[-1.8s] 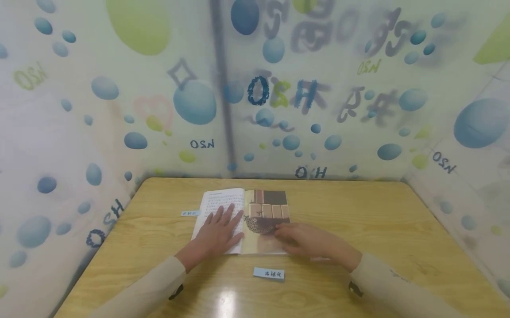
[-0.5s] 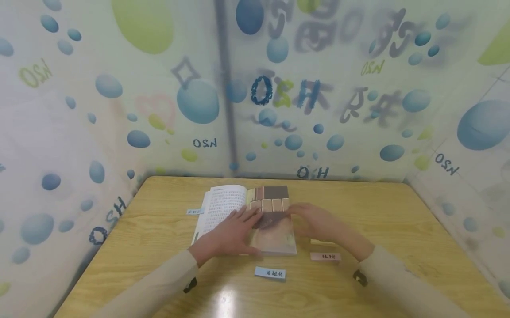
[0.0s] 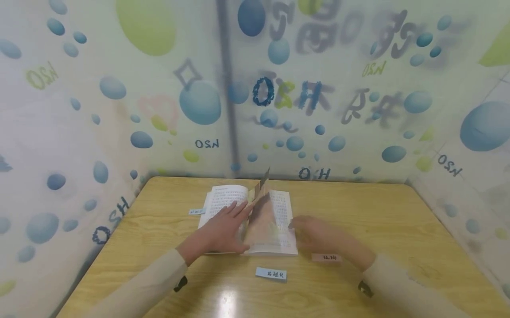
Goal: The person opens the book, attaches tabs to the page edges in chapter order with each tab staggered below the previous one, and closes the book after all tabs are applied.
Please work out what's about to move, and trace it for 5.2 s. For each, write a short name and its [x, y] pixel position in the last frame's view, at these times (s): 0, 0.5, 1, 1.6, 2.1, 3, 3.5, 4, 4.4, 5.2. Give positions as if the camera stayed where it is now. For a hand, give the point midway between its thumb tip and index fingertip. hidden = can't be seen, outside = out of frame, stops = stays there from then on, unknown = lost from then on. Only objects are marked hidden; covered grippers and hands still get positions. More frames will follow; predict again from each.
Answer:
left hand: [247, 225] [225, 219] [208, 216] [212, 221] [242, 224] [245, 225] [264, 235] unknown
right hand: [288, 237] [272, 241] [272, 243] [273, 244] [274, 244] [278, 241] [276, 236] [277, 236] [285, 227] [291, 234]

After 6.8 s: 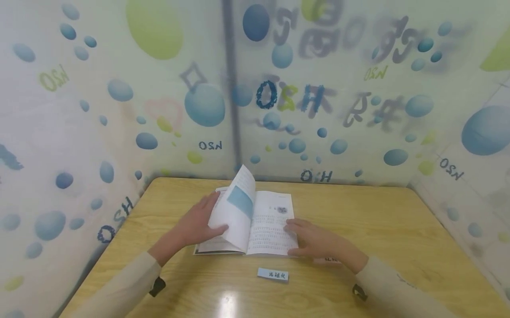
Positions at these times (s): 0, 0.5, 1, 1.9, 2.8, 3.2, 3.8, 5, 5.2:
left hand: [219, 209] [214, 215] [211, 220] [248, 225] [247, 217] [250, 206] [249, 207] [246, 233] [246, 232]

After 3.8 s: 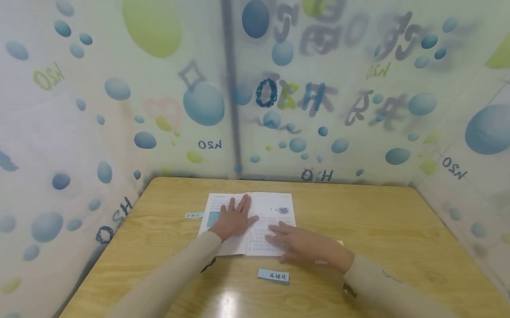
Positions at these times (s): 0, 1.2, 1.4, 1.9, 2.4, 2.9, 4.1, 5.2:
yellow sticky tab pad: [339, 243] [339, 243] [339, 243] [339, 243] [339, 243] [339, 243] [325, 241] [323, 239]
left hand: [249, 207] [246, 233] stops
right hand: [269, 249] [268, 249] [268, 249] [271, 246] [288, 242] [308, 236] [324, 245] [323, 244]

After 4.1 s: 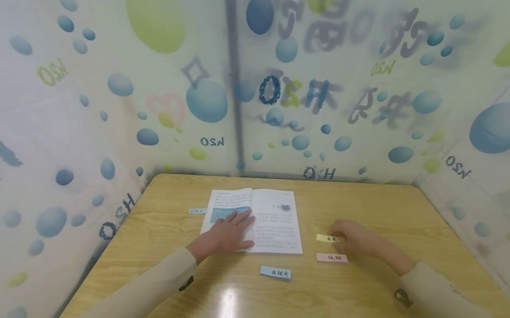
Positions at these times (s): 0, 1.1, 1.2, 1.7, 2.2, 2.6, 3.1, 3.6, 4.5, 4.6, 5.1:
yellow sticky tab pad: [330, 238] [328, 237] [327, 236] [323, 234] [324, 235] [320, 233] [307, 231] [297, 232] [285, 231] [285, 230] [281, 228]
right hand: [326, 243] [326, 242] [325, 240] [320, 237] [319, 237] [314, 236] [300, 235] [287, 234] [282, 233] [282, 232] [284, 224]

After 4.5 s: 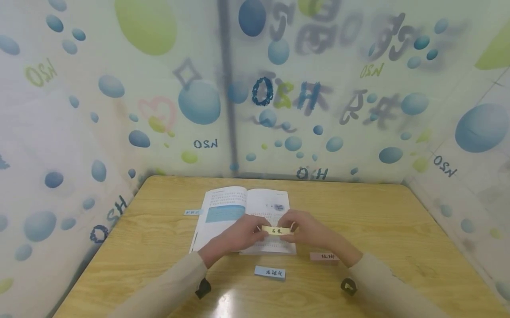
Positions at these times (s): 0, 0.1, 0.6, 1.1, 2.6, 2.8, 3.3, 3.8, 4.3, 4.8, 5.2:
right hand: [275, 234] [275, 232] [277, 224] [276, 228] [275, 230] [274, 228] [274, 228] [272, 227] [270, 225] stops

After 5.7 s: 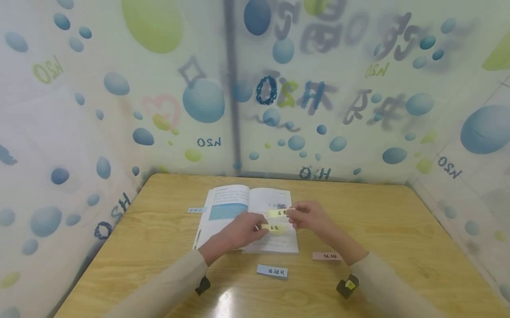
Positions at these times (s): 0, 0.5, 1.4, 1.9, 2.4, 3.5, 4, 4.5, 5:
yellow sticky tab pad: [273, 229] [270, 230] [257, 251] [253, 258] [251, 261] stops
single yellow sticky tab: [280, 213] [294, 210] [305, 211] [305, 211] [304, 212] [303, 213] [303, 215] [300, 215] [297, 212]
left hand: [264, 230] [260, 234] [247, 254] [242, 261] [239, 263] [236, 248] [238, 247] [245, 242] [250, 235]
right hand: [282, 214] [295, 212] [306, 212] [306, 213] [306, 214] [304, 215] [303, 216] [300, 216] [298, 214]

